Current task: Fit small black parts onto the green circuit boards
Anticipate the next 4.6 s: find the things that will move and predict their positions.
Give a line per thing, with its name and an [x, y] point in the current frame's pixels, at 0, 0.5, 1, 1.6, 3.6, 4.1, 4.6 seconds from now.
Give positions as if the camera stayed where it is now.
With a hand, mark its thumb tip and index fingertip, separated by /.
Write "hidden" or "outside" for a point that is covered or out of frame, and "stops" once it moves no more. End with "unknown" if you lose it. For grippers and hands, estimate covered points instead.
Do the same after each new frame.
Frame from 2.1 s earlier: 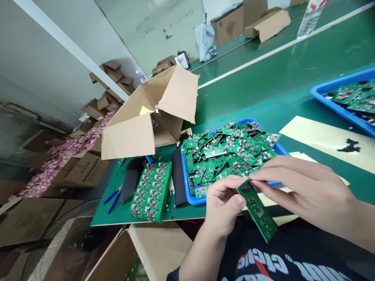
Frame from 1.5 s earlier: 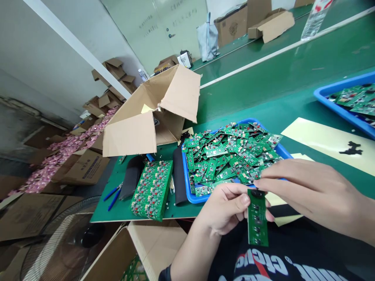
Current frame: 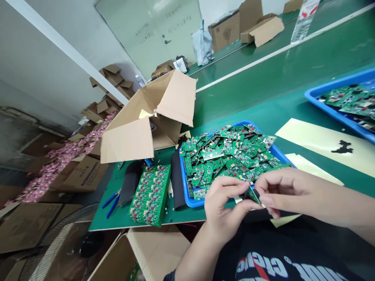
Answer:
green circuit board: [253, 194] [247, 196] [252, 206] [256, 210] outside hidden hidden
left hand: [263, 207]/[253, 188] [254, 198]/[247, 181] [249, 195]/[244, 184] [252, 195]/[245, 187] unknown
right hand: [255, 199]/[266, 210] [250, 186]/[265, 191] [254, 188]/[243, 186] [259, 191]/[241, 182] outside outside [291, 201]/[276, 198]

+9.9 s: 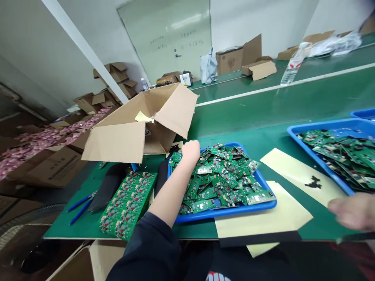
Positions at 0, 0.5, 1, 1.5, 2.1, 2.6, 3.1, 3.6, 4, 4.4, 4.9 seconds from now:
green circuit board: hidden [200, 151] [226, 185] [231, 210] [241, 232] [238, 221] [241, 236] [239, 235] [237, 234] [235, 235] [232, 232]
black tape strip: hidden hidden [287, 207] [256, 201] [240, 214] [242, 204] [240, 214] [237, 211] stops
left hand: [201, 150]/[197, 147] [199, 153]/[199, 148] [227, 196]/[222, 180] [227, 206]/[220, 194] [242, 232]/[235, 214] [233, 213]/[231, 200] [236, 216]/[232, 207] [237, 217]/[240, 204] [234, 218]/[240, 206] [236, 216]/[240, 209] [234, 209]/[239, 214]

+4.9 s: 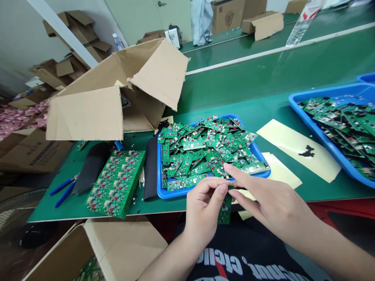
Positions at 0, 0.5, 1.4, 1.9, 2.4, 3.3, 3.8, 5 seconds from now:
green circuit board: [225, 208] [222, 209] [228, 207] [223, 190] [220, 194] [227, 193] [225, 192] [225, 209]
black tape strip: [231, 187] [229, 187] [232, 189] [226, 183] [231, 201] [228, 192] [227, 191] [226, 186]
left hand: [228, 184]/[233, 188] [227, 185]/[230, 191] [235, 201]/[236, 184] [232, 192]/[226, 178] [216, 193]/[219, 188] [223, 195]/[221, 188] [233, 206]/[227, 183] [227, 202]/[234, 200]
right hand: [237, 189]/[225, 166] [239, 188]/[231, 191] [242, 183]/[230, 184] [259, 208]/[242, 203] [254, 191]/[237, 172] [228, 200]/[217, 184] [231, 193]/[227, 195] [239, 182]/[231, 187]

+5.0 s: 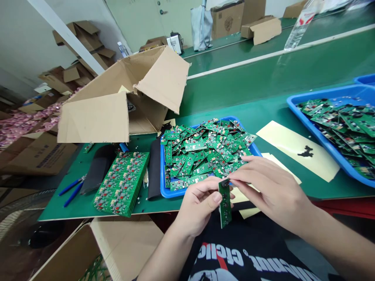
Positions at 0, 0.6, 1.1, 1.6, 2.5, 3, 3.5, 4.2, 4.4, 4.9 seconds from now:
green circuit board: [225, 204] [221, 191] [231, 188] [228, 191] [228, 194] [227, 186] [225, 188] [223, 188] [224, 189] [226, 189]
black tape strip: [226, 183] [227, 180] [234, 189] [265, 223] [223, 184] [223, 177] [221, 175] [248, 176] [256, 176] [253, 189]
left hand: [226, 197]/[233, 196] [229, 193]/[226, 181] [220, 192]/[230, 186] [226, 195]/[225, 186] [224, 193]/[224, 176] [224, 192]/[221, 178] [219, 182]/[217, 174] [215, 182]/[216, 183] [215, 182]/[210, 172] [218, 182]/[217, 177]
right hand: [238, 180]/[230, 184] [260, 189]/[244, 179] [234, 192]/[221, 175] [233, 193]/[220, 185] [231, 184]/[223, 191] [230, 181]/[224, 183] [228, 180]/[227, 190] [258, 148]/[256, 157] [245, 178]/[246, 174] [236, 189]/[235, 186]

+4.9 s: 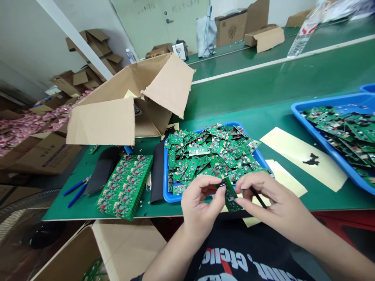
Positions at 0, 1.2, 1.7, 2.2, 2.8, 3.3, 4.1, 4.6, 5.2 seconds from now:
green circuit board: [231, 195] [240, 189] hidden hidden hidden hidden hidden hidden hidden
black tape strip: [258, 197] [256, 185] hidden hidden [231, 128] [229, 131] [217, 148] [219, 150] [234, 165]
green circuit board: hidden hidden [188, 142] [192, 133] [216, 135] [216, 140] [212, 157] [212, 161] [212, 161]
left hand: [222, 188]/[222, 183] [234, 181]/[227, 176] [189, 146]/[191, 143] [187, 138]/[191, 140] [207, 143]/[216, 140] [207, 142]/[210, 132] [216, 148]/[216, 149] [217, 150]/[216, 154] [223, 148]/[216, 154]
right hand: [240, 196]/[240, 193] [249, 192]/[249, 179] unknown

